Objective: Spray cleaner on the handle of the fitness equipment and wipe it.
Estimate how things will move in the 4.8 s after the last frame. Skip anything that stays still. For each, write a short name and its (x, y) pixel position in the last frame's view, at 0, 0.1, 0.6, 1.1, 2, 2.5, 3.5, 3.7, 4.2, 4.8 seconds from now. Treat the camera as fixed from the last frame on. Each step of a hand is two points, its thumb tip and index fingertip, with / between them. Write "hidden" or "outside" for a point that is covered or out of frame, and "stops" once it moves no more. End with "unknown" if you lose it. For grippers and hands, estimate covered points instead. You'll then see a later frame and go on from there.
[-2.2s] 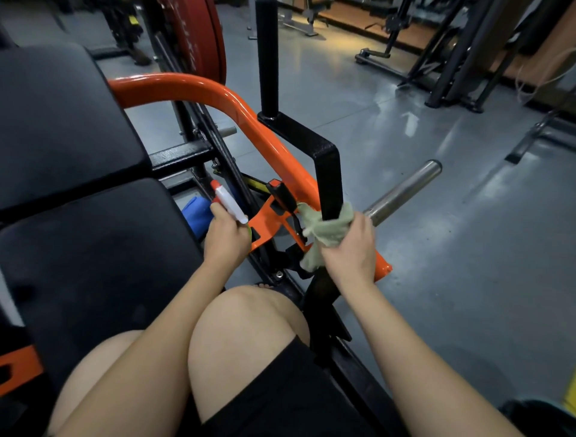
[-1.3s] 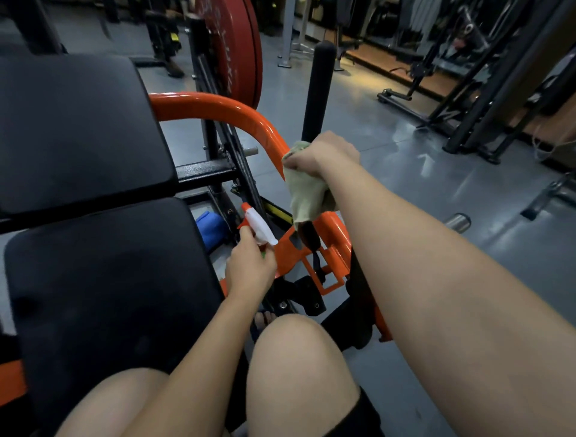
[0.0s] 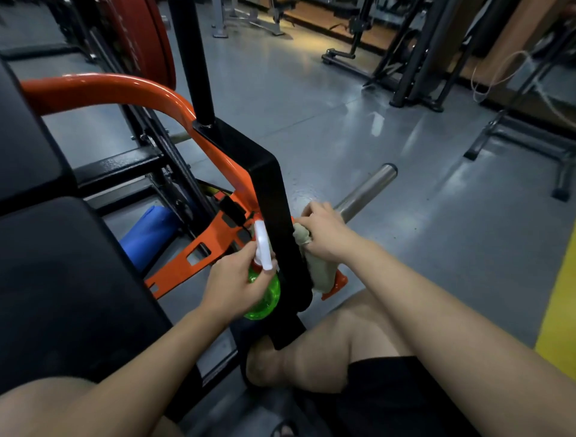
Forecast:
green spray bottle with white trigger head: (263, 281) (264, 280) (250, 290) (257, 316) (278, 317) (282, 317) (294, 326) (297, 315) (322, 301) (343, 305)
pale green cleaning cloth: (317, 259) (318, 256) (304, 284) (294, 306) (306, 328) (269, 280) (283, 288) (282, 278) (264, 302) (273, 300)
left hand: (273, 261)/(266, 264) (274, 259)/(273, 257) (265, 257)/(271, 264) (278, 294)/(281, 295) (303, 307)/(298, 297) (296, 316)/(294, 305) (303, 354)/(308, 314) (310, 342)/(310, 296) (297, 300)/(289, 274) (292, 298)/(297, 291)
right hand: (300, 239)/(297, 233) (298, 232)/(297, 223) (307, 258)/(317, 259) (298, 271)/(288, 253) (269, 255)/(259, 266) (274, 265)/(260, 265) (302, 257)/(279, 269) (301, 269)/(290, 249) (323, 247)/(317, 251) (348, 254)/(342, 254)

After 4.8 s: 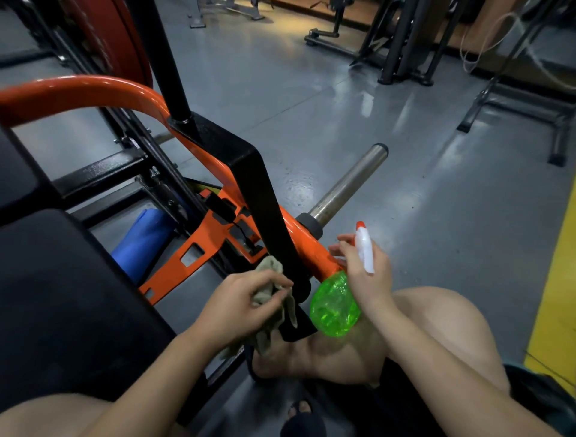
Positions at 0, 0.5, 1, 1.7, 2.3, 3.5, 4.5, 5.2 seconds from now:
green spray bottle with white trigger head: (340, 293) (311, 305) (299, 326) (250, 311) (227, 286) (242, 260) (246, 264) (241, 265)
pale green cleaning cloth: (268, 296) (288, 273) (292, 275) (312, 273) (312, 205) (339, 187) (346, 184) (344, 181)
left hand: (288, 291)/(292, 283) (328, 323)/(319, 283) (310, 314)/(301, 305) (264, 280)/(265, 285) (239, 236)/(242, 249) (273, 216)/(251, 241) (269, 214)/(257, 245) (270, 216)/(238, 244)
right hand: (342, 241)/(336, 241) (292, 261)/(282, 247) (278, 302)/(280, 246) (325, 232)/(319, 243) (318, 239)/(311, 211) (338, 171)/(372, 154) (320, 195)/(343, 186) (344, 165)/(371, 145)

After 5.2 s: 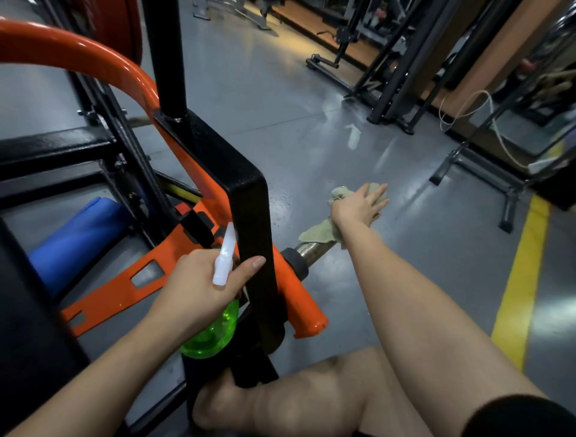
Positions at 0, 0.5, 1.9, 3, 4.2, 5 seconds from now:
green spray bottle with white trigger head: (214, 317) (215, 317) (220, 317) (214, 312) (215, 315) (200, 320)
pale green cleaning cloth: (335, 218) (322, 233) (328, 223) (354, 202) (322, 240) (354, 213)
left hand: (263, 259)/(215, 286) (260, 256)/(233, 292) (263, 257)/(232, 291) (265, 265)/(214, 286) (265, 258)/(224, 287) (256, 260)/(220, 298)
right hand: (339, 202)/(370, 187) (297, 220)/(324, 204) (317, 222)/(371, 220) (358, 189)/(379, 193) (326, 225)/(304, 232) (339, 196)/(365, 208)

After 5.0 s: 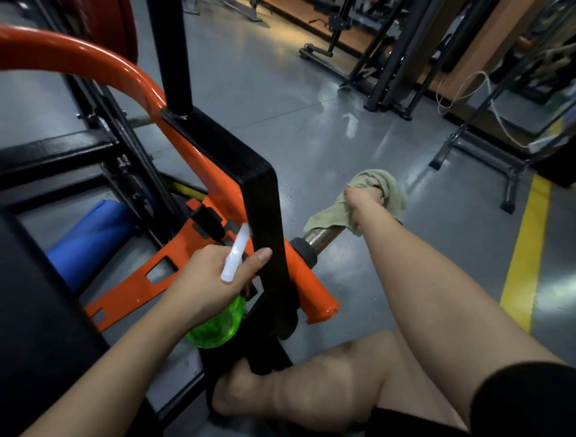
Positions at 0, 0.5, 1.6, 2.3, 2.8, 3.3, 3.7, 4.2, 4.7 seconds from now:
pale green cleaning cloth: (358, 200) (356, 186) (350, 193) (316, 225) (340, 210) (346, 204) (347, 200) (326, 222) (346, 192)
left hand: (269, 249)/(237, 288) (268, 256)/(257, 290) (268, 255)/(244, 290) (271, 257)/(248, 291) (270, 259)/(225, 286) (275, 261)/(228, 284) (273, 261)/(228, 285) (274, 265)/(230, 286) (271, 262)/(237, 278)
right hand: (342, 185)/(368, 195) (361, 176)/(369, 175) (356, 173)/(373, 172) (308, 211)/(319, 225) (341, 187)/(359, 180) (330, 203)/(336, 216) (339, 184)/(385, 184) (305, 213)/(357, 192) (354, 174)/(386, 183)

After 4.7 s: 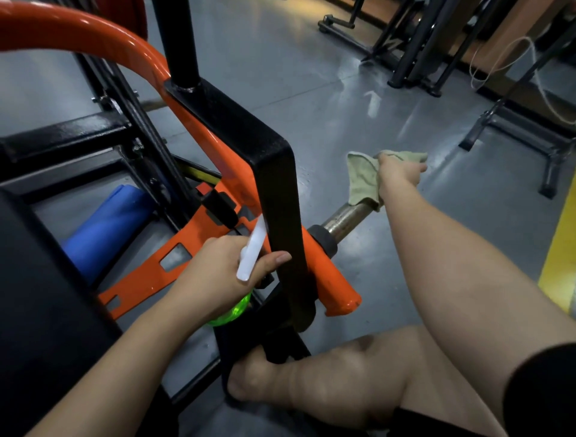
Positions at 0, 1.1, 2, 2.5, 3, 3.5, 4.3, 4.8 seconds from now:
green spray bottle with white trigger head: (234, 297) (234, 312) (222, 298) (192, 348) (45, 315) outside outside hidden
pale green cleaning cloth: (369, 176) (354, 206) (364, 192) (350, 232) (173, 360) (79, 295) outside outside
left hand: (288, 254)/(251, 269) (289, 256)/(239, 277) (256, 233)/(230, 268) (241, 278)/(226, 316) (60, 217)/(88, 242) (7, 206)/(46, 203) outside unknown
right hand: (379, 154)/(415, 165) (347, 197)/(400, 194) (372, 169)/(420, 166) (332, 230)/(336, 238) (100, 250)/(133, 297) outside/(28, 185) unknown

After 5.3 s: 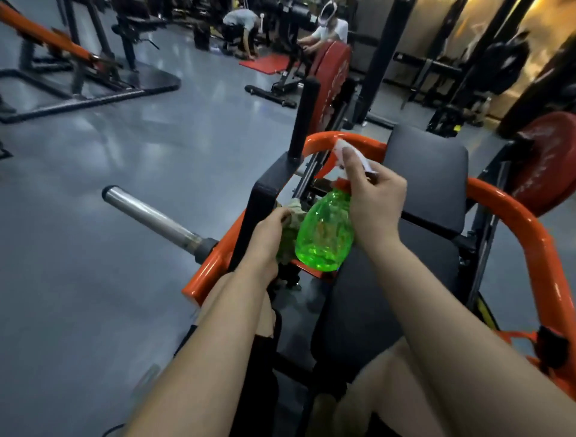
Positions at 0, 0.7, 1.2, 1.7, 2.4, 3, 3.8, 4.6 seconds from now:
green spray bottle with white trigger head: (328, 221) (343, 244) (343, 242) (343, 241) (332, 224) (361, 224) (305, 194) (317, 207)
pale green cleaning cloth: (290, 230) (297, 245) (292, 245) (288, 244) (280, 178) (295, 171) (296, 149) (308, 143)
left hand: (295, 211)/(306, 215) (279, 223)/(291, 224) unknown
right hand: (349, 144)/(343, 180) (331, 205)/(321, 202) unknown

